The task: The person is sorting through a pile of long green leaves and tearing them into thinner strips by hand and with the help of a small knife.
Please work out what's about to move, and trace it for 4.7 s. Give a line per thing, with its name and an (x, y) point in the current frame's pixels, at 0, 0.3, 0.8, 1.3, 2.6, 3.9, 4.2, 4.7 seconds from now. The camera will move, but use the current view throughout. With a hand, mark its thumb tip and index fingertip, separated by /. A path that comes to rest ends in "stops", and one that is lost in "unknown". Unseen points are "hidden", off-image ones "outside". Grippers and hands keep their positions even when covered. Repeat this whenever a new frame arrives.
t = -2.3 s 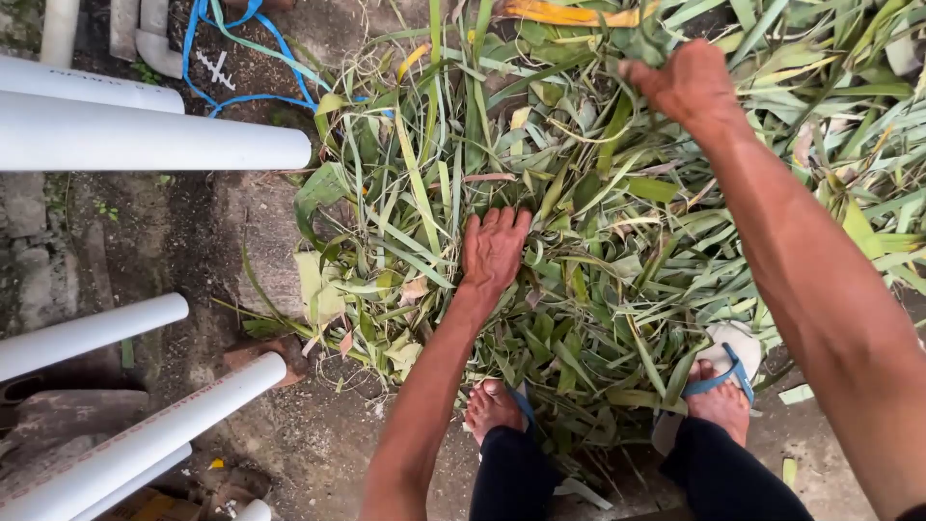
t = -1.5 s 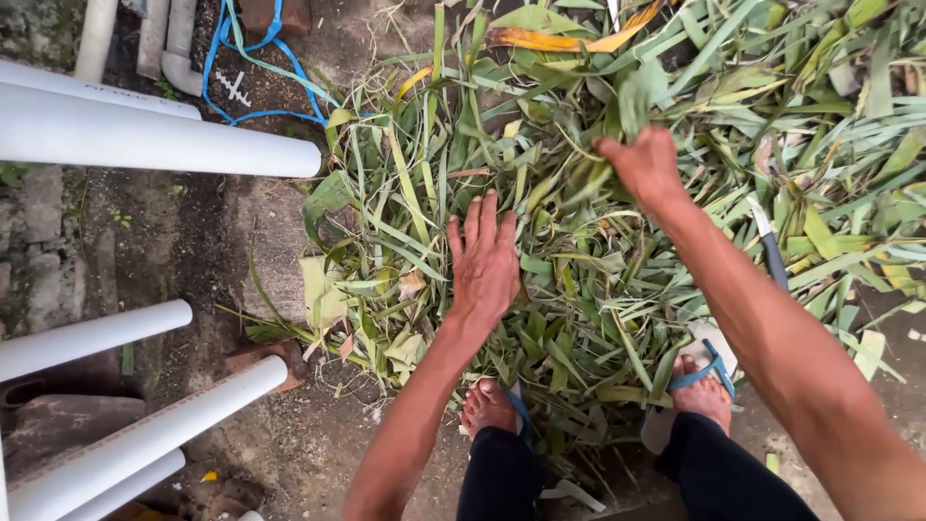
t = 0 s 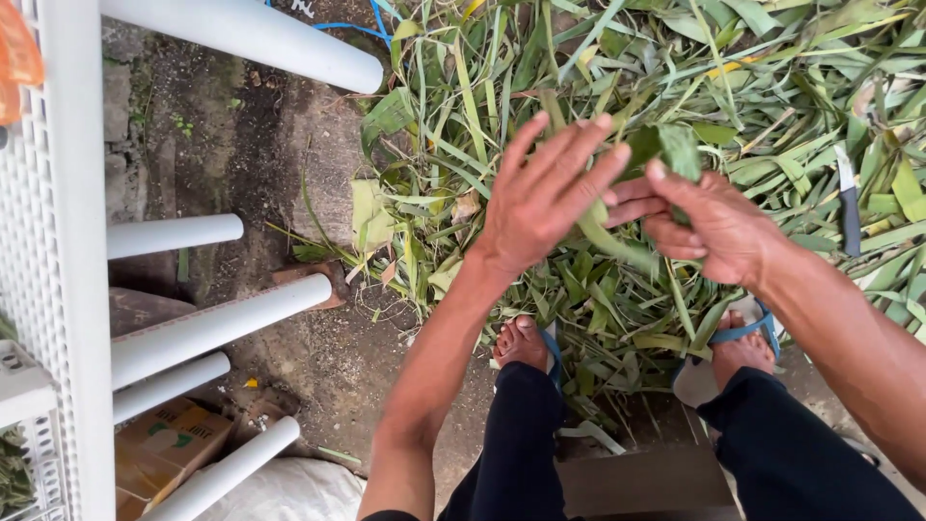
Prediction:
bundle of green leaf strips: (671, 151) (693, 119) (705, 123) outside outside outside (904, 38) (869, 9)
long olive-green leaf: (608, 236) (645, 141) (655, 141) (551, 154) (543, 165) (563, 172) (561, 175) (561, 163)
left hand: (614, 169)/(618, 150) (650, 221)/(682, 233) (650, 221)/(628, 162) (557, 179)/(563, 171) (548, 185)/(554, 181) (564, 190)/(574, 187) (562, 198)/(572, 195) (560, 164)/(571, 156)
right hand: (646, 174)/(622, 194) (645, 159)/(645, 159) (648, 146)/(649, 158) outside outside (841, 48)/(846, 54) (822, 64)/(841, 95) (782, 80)/(797, 67)

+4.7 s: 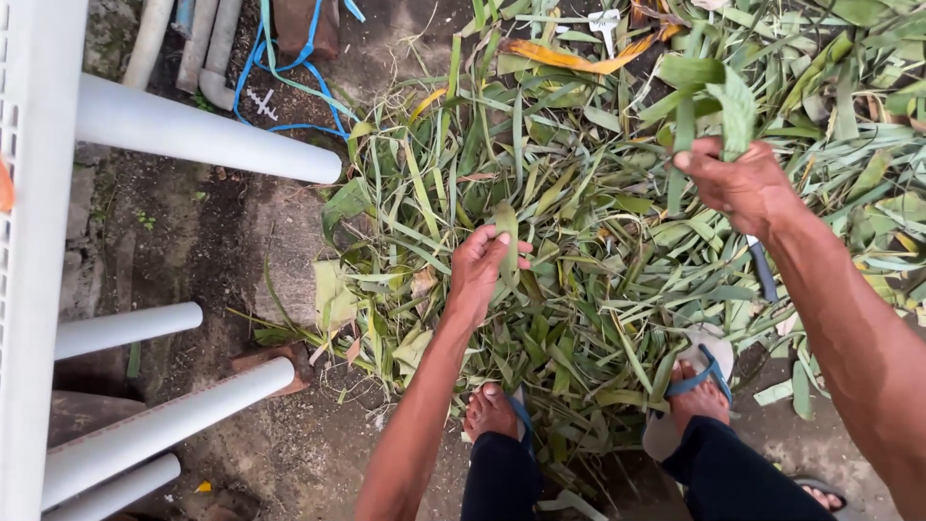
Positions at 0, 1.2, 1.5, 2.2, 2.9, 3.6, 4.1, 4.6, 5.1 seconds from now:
bundle of green leaf strips: (731, 109) (721, 139) (735, 120) (667, 148) (695, 122) (657, 79) (669, 112) (677, 133) (666, 109)
tangle of thin leaf strips: (430, 188) (430, 188) (430, 188) (430, 188) (422, 178) (467, 209) (401, 174) (405, 182) (405, 182)
long yellow-green leaf: hidden hidden hidden hidden hidden (550, 142) (671, 85) (719, 108) (546, 149)
left hand: (506, 239)/(516, 232) (500, 260)/(507, 250) (501, 258)/(508, 253) (471, 242)/(477, 229) (417, 178)/(423, 166) (450, 200)/(457, 186) (336, 184)/(335, 173) (418, 182)/(363, 162) (480, 230)/(431, 197)
right hand: (678, 162)/(690, 151) (691, 142)/(663, 168) (690, 140)/(684, 144) (648, 173)/(654, 166) (641, 153)/(640, 159) (592, 91)/(610, 95) (707, 64)/(712, 74) (678, 160)/(678, 163) (624, 138)/(627, 146)

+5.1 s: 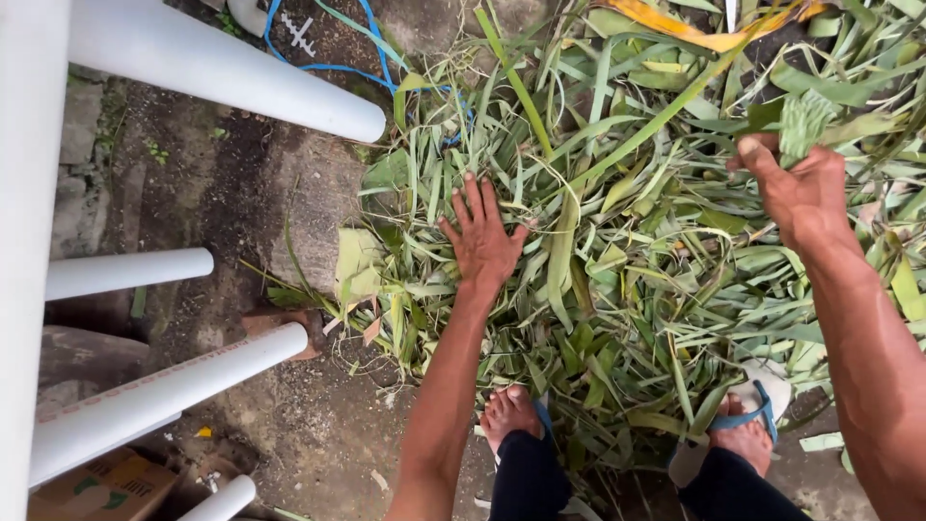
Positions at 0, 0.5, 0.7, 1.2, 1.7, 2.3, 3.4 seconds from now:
bundle of green leaf strips: (803, 123) outside outside outside (775, 214) (751, 332) outside
left hand: (531, 224)/(482, 179) (524, 228)/(488, 184) (528, 230)/(490, 186) (526, 234)/(491, 185) (523, 236)/(494, 196) (663, 298)/(673, 284) (467, 264)/(492, 213)
right hand: (737, 150)/(737, 159) outside outside outside (719, 242)/(731, 248) (706, 355)/(699, 348) outside

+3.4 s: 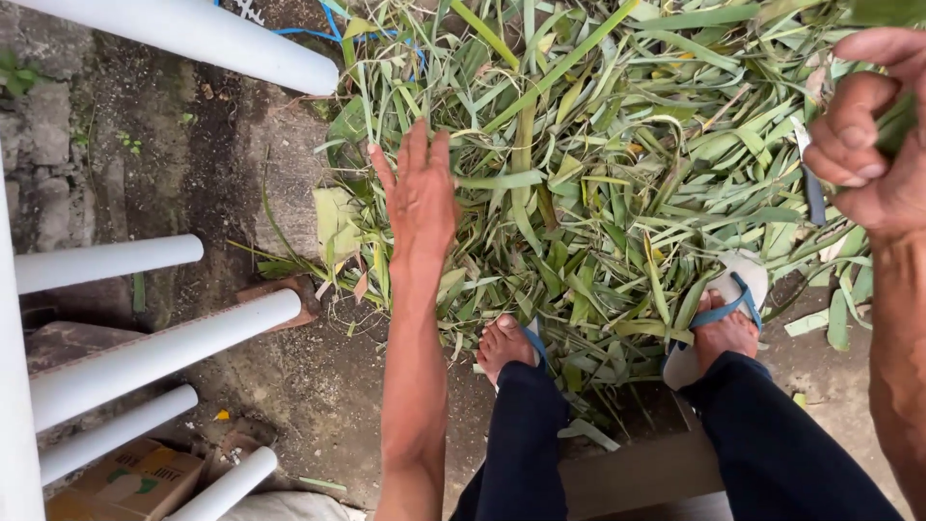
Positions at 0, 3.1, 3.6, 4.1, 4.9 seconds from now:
bundle of green leaf strips: (897, 116) hidden hidden hidden (696, 202)
pale green leaf strip: hidden hidden hidden (698, 125) (601, 165)
left hand: (426, 182)/(442, 128) (474, 139)/(435, 107) (503, 154)/(474, 112) (510, 164)/(490, 134) (610, 216)/(609, 197)

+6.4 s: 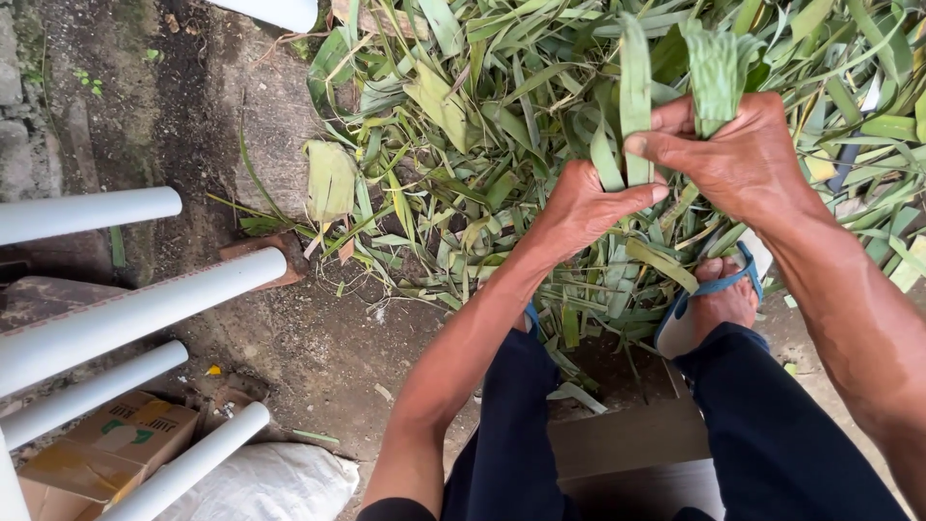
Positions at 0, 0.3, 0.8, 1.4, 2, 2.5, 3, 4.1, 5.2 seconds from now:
bundle of green leaf strips: (715, 75) (784, 47) (807, 34) (835, 37) (859, 38) (837, 34) (853, 41) (806, 49) (816, 103)
pale green leaf strip: (635, 98) (680, 77) (703, 74) (839, 60) (794, 92) (777, 106) (782, 108) hidden hidden
fan-shaped split leaf piece: hidden hidden hidden hidden (603, 29) (603, 29) (632, 16) (652, 42) (623, 64)
left hand: (662, 194)/(646, 191) (673, 181)/(659, 151) (646, 172)/(655, 179) (463, 58)/(467, 45) (399, 84)/(405, 82) (575, 67)/(545, 37) (602, 53)/(591, 64) (602, 100)/(593, 116) (548, 95)/(553, 97)
right hand: (634, 141)/(642, 133) (669, 89)/(685, 103) (694, 60)/(734, 82) outside/(908, 40) (791, 81)/(828, 84) (757, 88)/(763, 73) (779, 61)/(751, 77) (714, 76)/(734, 42) (788, 110)/(742, 126)

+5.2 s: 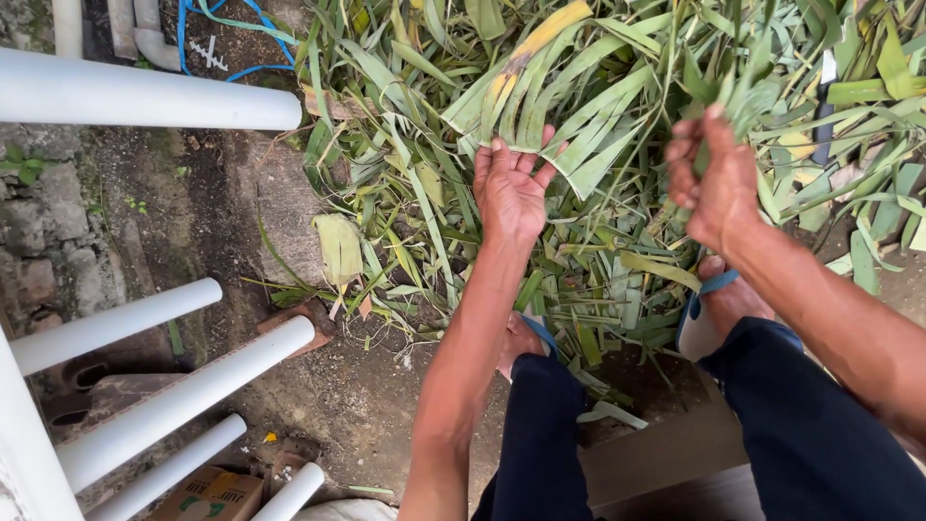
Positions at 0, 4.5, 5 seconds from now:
left hand: (500, 140)/(504, 141) (524, 39)/(464, 14) (538, 140)/(523, 149)
right hand: (717, 110)/(679, 132) (744, 136)/(819, 79) unknown

